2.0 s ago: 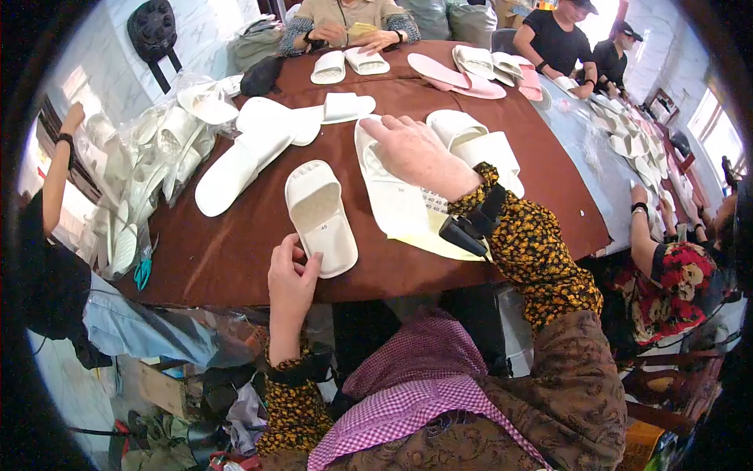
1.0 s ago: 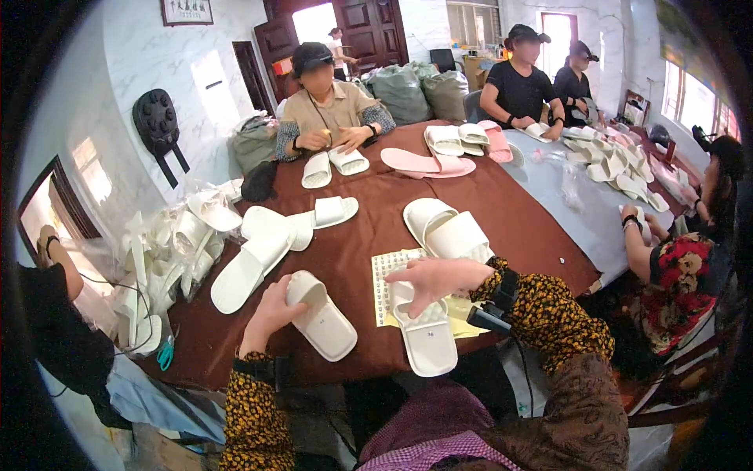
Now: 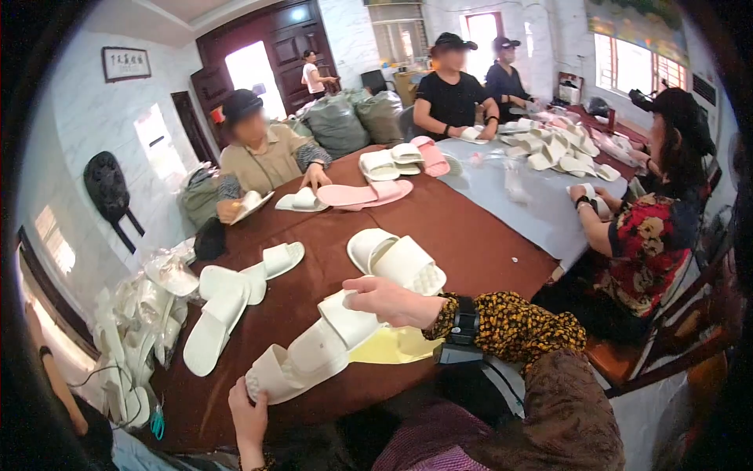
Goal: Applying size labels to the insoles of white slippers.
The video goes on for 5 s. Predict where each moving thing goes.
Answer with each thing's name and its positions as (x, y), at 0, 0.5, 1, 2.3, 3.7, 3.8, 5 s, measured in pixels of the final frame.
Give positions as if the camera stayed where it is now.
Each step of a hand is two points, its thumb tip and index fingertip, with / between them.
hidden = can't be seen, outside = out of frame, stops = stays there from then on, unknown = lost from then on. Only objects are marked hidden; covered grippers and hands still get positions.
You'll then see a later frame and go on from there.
white slipper: (285, 372) (294, 373) (285, 378) (319, 345) (441, 226) stops
white slipper: (333, 333) (332, 344) (320, 354) (395, 328) (466, 238) (467, 238) (461, 231)
left hand: (264, 393)/(243, 377) (248, 379)/(245, 373) (256, 386)/(249, 374) (328, 367)/(292, 331) (277, 373)/(272, 355) (276, 374)/(271, 355) (241, 396)/(237, 382)
right hand: (353, 306)/(348, 286) (343, 327)/(338, 307) (324, 344)/(316, 319) (443, 311)/(424, 293) (486, 239)/(492, 260) (488, 239)/(495, 259) (723, 299)/(701, 209)

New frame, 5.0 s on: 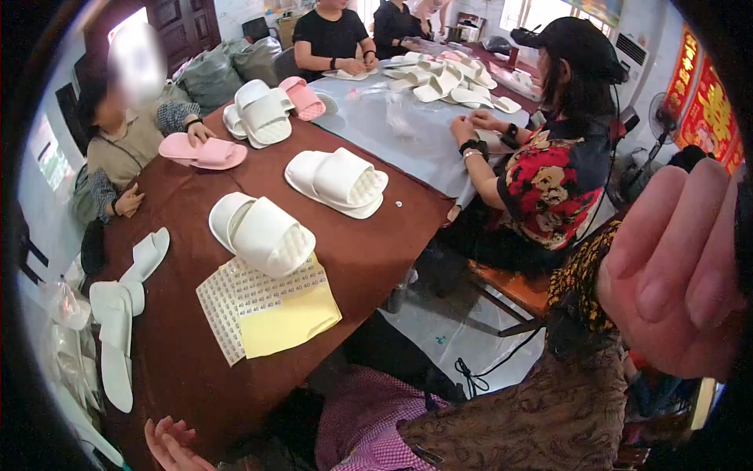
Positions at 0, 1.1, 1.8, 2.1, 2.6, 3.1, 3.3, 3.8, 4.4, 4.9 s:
white slipper: (116, 363) (95, 382) (110, 360) (118, 352) (155, 369) (199, 402) (205, 394) (239, 283) (222, 262) (197, 294)
white slipper: (113, 311) (110, 325) (128, 307) (152, 318) (205, 338) (176, 380) (173, 384) (194, 384) (207, 354) (223, 329)
left hand: (159, 434)/(149, 418) (122, 382)/(106, 375) (111, 339)/(117, 333) (123, 362)/(128, 352) (180, 384)/(186, 371) (163, 403)/(170, 382) (160, 405)/(167, 387) (185, 402)/(164, 384) (175, 356)/(155, 329) (146, 371)/(144, 351)

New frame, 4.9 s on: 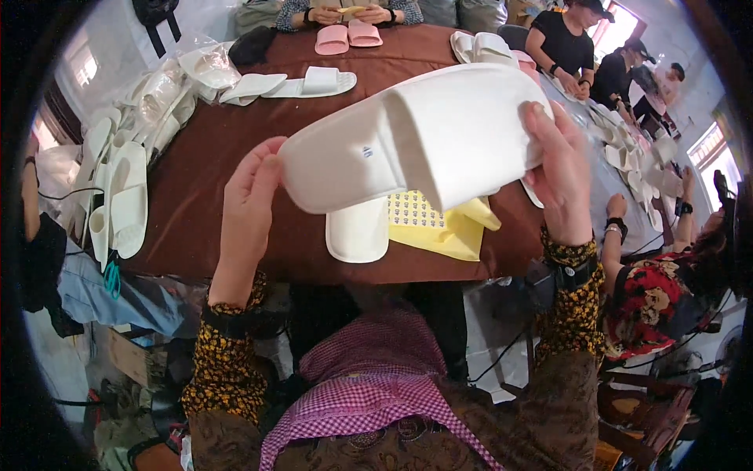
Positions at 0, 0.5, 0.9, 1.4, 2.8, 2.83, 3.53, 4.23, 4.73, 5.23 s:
white slipper: (414, 141) (293, 161) (292, 194) stops
left hand: (271, 160)/(281, 142) (230, 236)/(241, 224) (266, 241)/(275, 229) (347, 261)/(340, 232) (387, 253)/(376, 225) (388, 253)/(375, 224) (385, 257)/(372, 216) (373, 257)/(365, 219) (376, 254)/(360, 220) (379, 251)/(365, 216)
right hand: (530, 100)/(513, 92) (471, 115)/(448, 120) (395, 190)/(388, 181) (391, 200)/(382, 191) (395, 197)/(376, 187) (394, 197)/(375, 188) (382, 206)/(370, 188) (381, 212)/(363, 191) (380, 200)/(366, 184) (391, 191)/(379, 180)

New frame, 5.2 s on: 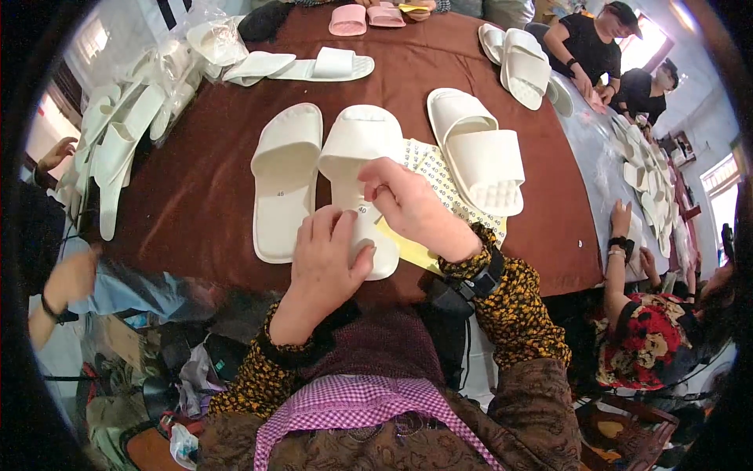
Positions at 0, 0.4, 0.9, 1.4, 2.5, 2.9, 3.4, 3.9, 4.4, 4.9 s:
white slipper: (286, 181) (286, 181) (286, 181) (286, 181) (286, 181) (286, 181) (287, 178) (293, 177) (273, 167) (288, 164)
white slipper: (360, 186) (360, 186) (360, 186) (360, 186) (360, 186) (360, 186) (364, 186) (366, 185) (330, 206) (345, 200)
left hand: (363, 247)/(351, 212) (373, 249)/(364, 209) (376, 243)/(366, 205) (364, 233)/(354, 206) (342, 229)/(337, 211) (343, 228)/(338, 208) (272, 213)/(256, 196) (284, 225)/(257, 193) (247, 191)/(243, 173) (269, 164)/(262, 128)
right hand: (379, 188)/(368, 176) (383, 193)/(371, 180) (393, 177)/(381, 173) (419, 166)/(399, 154) (384, 201)/(369, 193) (361, 227)/(347, 219) (388, 144)/(384, 128) (352, 164)/(360, 117) (331, 174)/(341, 128) (389, 161)/(408, 166)

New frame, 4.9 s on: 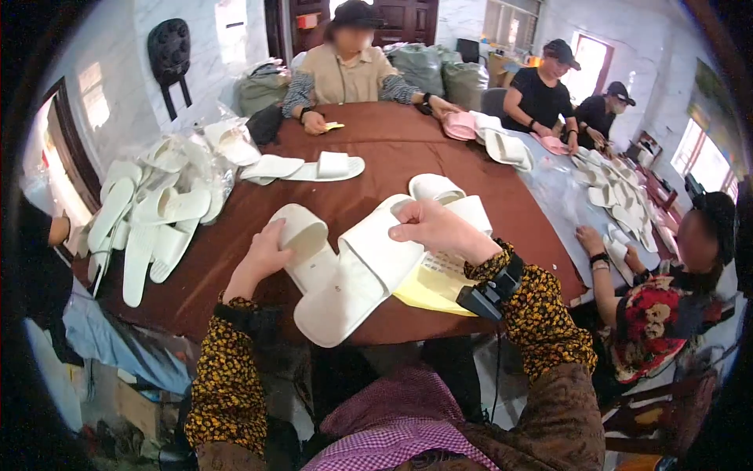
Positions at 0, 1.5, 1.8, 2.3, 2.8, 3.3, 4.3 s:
white slipper: (306, 251) (261, 276) (260, 266) (456, 169) (516, 222) (533, 225) (533, 225)
white slipper: (362, 270) (329, 274) (332, 272) (490, 216) (531, 242) stops
bundle of clear plastic bags: hidden (95, 198) (95, 198) (95, 198) (405, 205) (402, 203) (454, 175)
left hand: (290, 251)/(281, 221) (305, 290)/(278, 266) (298, 288)/(273, 264) (277, 273)/(255, 234) (333, 222)/(353, 185) (351, 236)/(361, 224) (457, 238)/(464, 208)
right hand: (392, 235)/(405, 238) (349, 264)/(349, 270) (356, 262)/(355, 268) (525, 221)/(520, 226) (557, 248)/(553, 245) (502, 270)/(497, 258) (458, 203)/(453, 195)

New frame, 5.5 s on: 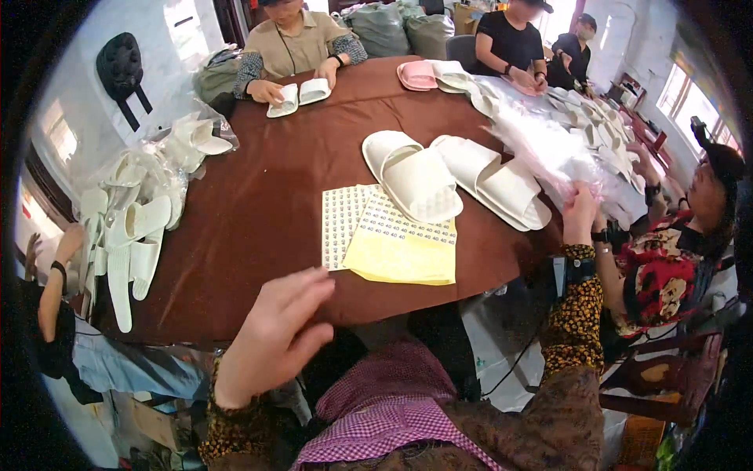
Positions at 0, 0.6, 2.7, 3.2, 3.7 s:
bundle of clear plastic bags: (559, 153) (560, 168) hidden hidden hidden
left hand: (327, 336)/(327, 288) outside unknown
right hand: (575, 180)/(578, 182) (584, 187)/(573, 184) (592, 309)/(575, 310) outside (588, 258)/(580, 254)

